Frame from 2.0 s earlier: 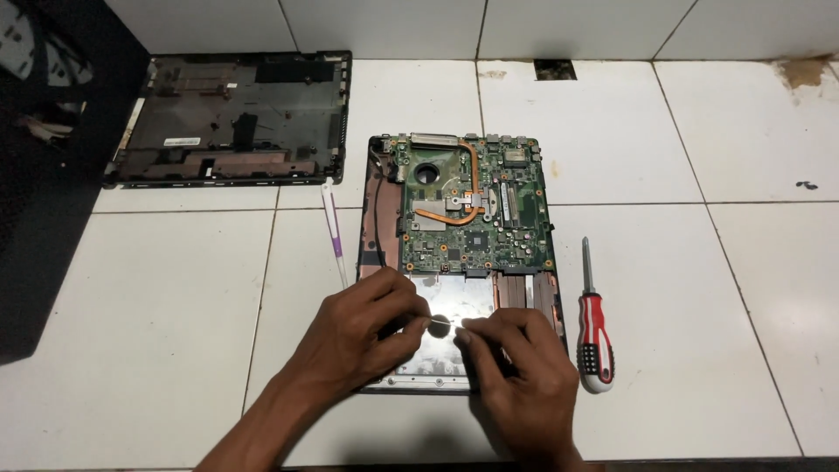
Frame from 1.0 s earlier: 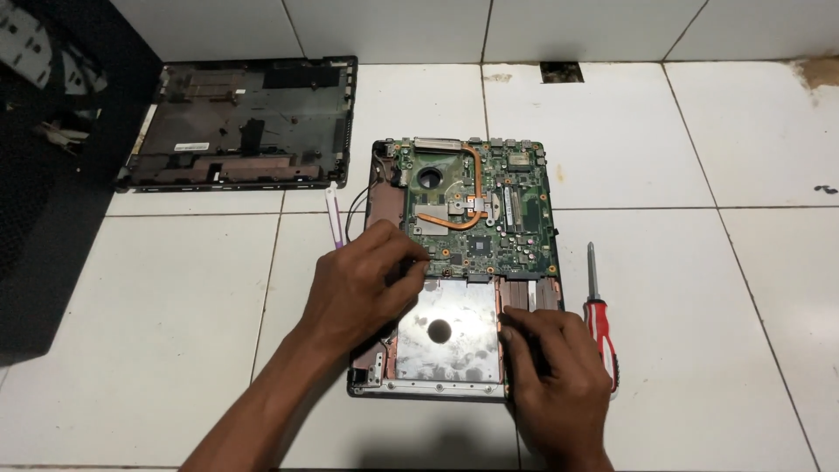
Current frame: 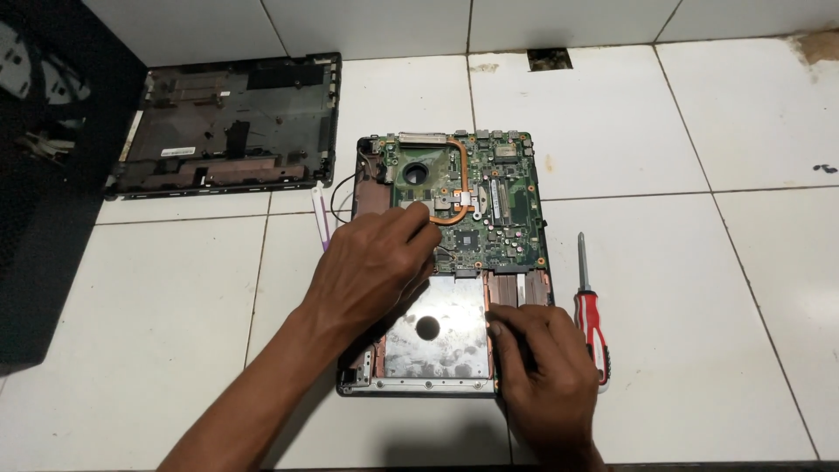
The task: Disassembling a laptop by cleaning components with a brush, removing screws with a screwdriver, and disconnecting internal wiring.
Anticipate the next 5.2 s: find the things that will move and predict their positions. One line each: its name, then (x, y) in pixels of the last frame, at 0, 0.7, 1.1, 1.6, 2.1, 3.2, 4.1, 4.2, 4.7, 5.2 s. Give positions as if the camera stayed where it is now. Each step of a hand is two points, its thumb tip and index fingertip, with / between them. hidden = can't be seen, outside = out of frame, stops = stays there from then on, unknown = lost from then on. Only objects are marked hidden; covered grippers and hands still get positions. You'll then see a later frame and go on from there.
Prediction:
thin black antenna cable: (333, 201) (338, 199) (334, 199) (335, 197) (343, 205) (373, 188) (362, 192) (353, 181) (356, 152) (335, 224)
left hand: (419, 237)/(417, 244) (435, 251)/(429, 251) (442, 252)/(436, 247) (459, 255)/(453, 242) (440, 251)/(436, 249) (382, 214)/(387, 210) (374, 211)/(371, 211) (361, 186)/(361, 184) (349, 151)/(347, 153) (403, 323)/(413, 307)
right hand: (500, 322)/(495, 309) (500, 322)/(495, 311) (500, 323)/(495, 312) (498, 323)/(493, 310) (498, 324)/(493, 311) (490, 315)/(482, 308) (487, 317)/(478, 304) (489, 319)/(480, 304) (490, 318)/(484, 301) (486, 318)/(482, 308)

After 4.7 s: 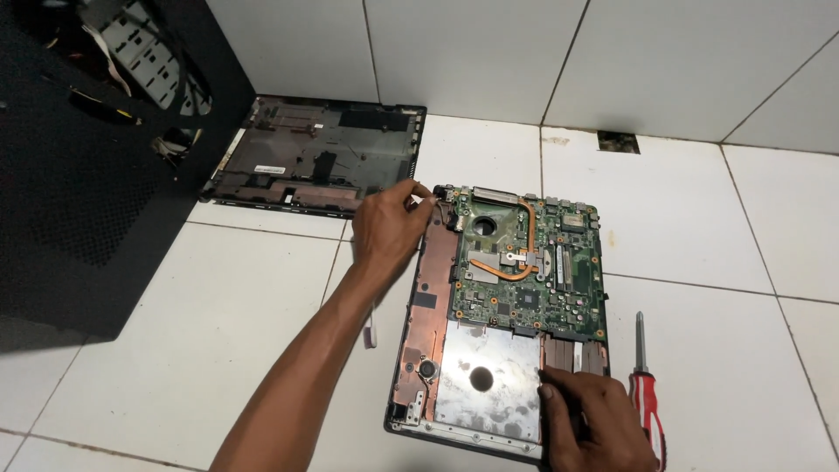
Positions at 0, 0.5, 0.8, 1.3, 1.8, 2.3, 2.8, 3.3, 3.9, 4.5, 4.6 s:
small round black speaker with thin wire: (427, 368) (427, 368) (427, 368) (427, 368) (427, 368) (427, 368) (432, 371) (441, 386) (444, 387) (430, 368) (429, 368)
thin black antenna cable: (433, 201) (418, 267) (415, 275) (404, 296) (391, 295) (363, 278) (360, 279) (358, 273) (371, 279) stops
left hand: (429, 200)/(426, 200) (468, 375)/(478, 360) (423, 403)/(429, 395) (375, 407)/(416, 394) (407, 401)/(408, 370) (386, 353)/(391, 338) (387, 345)/(385, 340) (385, 337)/(381, 335) (406, 354)/(401, 351) (412, 360)/(406, 354) (411, 366)/(407, 347)
right hand: (551, 386)/(546, 367) (549, 385)/(546, 374) (549, 390)/(544, 374) (426, 448)/(424, 434) (423, 429)/(417, 396) (429, 380)/(416, 350) (436, 375)/(437, 362) (446, 400)/(455, 398) (447, 399)/(455, 399) (425, 368)/(423, 360) (428, 364)/(423, 353)

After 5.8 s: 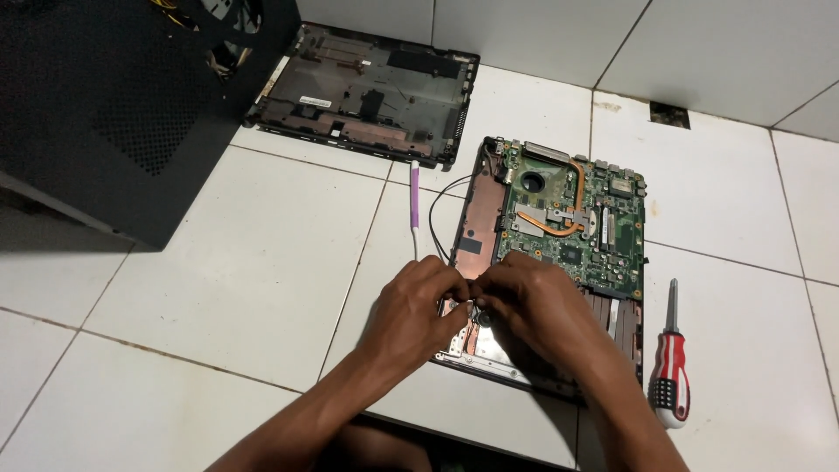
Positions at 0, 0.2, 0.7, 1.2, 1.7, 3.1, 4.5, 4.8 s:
left hand: (466, 306)/(461, 300) (467, 307)/(462, 301) (471, 307)/(462, 300) (470, 306)/(460, 301) (470, 308)/(456, 302) (455, 316)/(442, 309) (471, 310)/(449, 307) (468, 309)/(448, 306)
right hand: (485, 305)/(478, 299) (487, 306)/(481, 297) (497, 304)/(473, 289) (486, 294)/(475, 290) (477, 297)/(475, 286) (465, 283)/(475, 271) (481, 288)/(473, 273) (467, 284)/(466, 273)

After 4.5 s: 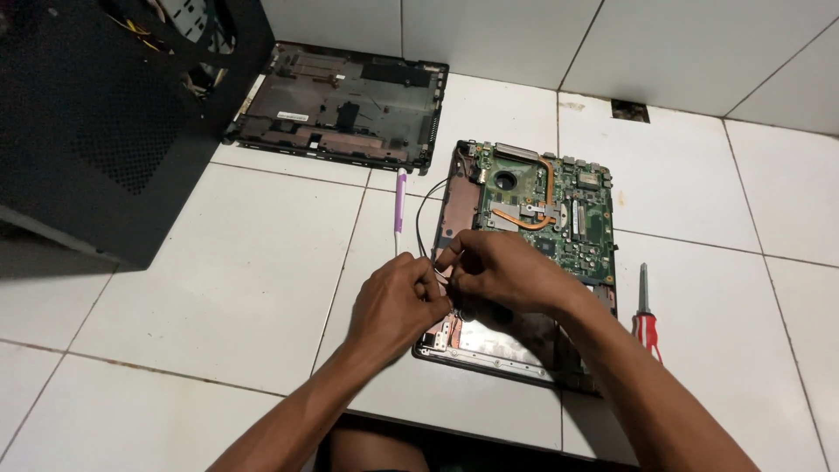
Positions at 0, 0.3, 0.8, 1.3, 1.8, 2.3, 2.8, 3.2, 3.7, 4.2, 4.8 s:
left hand: (450, 306)/(429, 305) (448, 306)/(429, 304) (446, 307)/(431, 303) (449, 305)/(430, 303) (449, 307)/(429, 305) (445, 306)/(442, 288) (449, 303)/(459, 283) (445, 304)/(453, 291) stops
right hand: (458, 284)/(451, 271) (445, 281)/(445, 272) (464, 299)/(446, 272) (456, 290)/(441, 279) (458, 281)/(456, 268) (464, 277)/(462, 263) (471, 327)/(475, 304) (474, 317)/(471, 300) (474, 318)/(468, 295) (472, 311)/(466, 298) (475, 328)/(478, 314)

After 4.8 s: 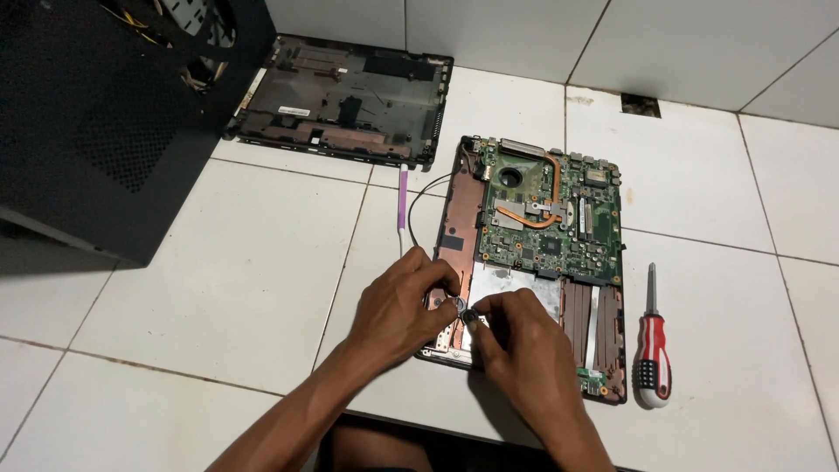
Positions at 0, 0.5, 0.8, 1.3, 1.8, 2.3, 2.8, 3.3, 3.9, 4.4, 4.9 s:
small round black speaker with thin wire: (469, 316) (462, 306) (460, 306) stops
right hand: (478, 326)/(482, 312) (477, 311)/(462, 294) (469, 309)/(462, 293) (469, 319)/(456, 297) (475, 329)/(464, 301) (467, 312)/(464, 297) (462, 315)/(465, 297) (453, 312)/(464, 299) (454, 313)/(459, 306) (464, 318)/(470, 307) (454, 308)/(469, 307)

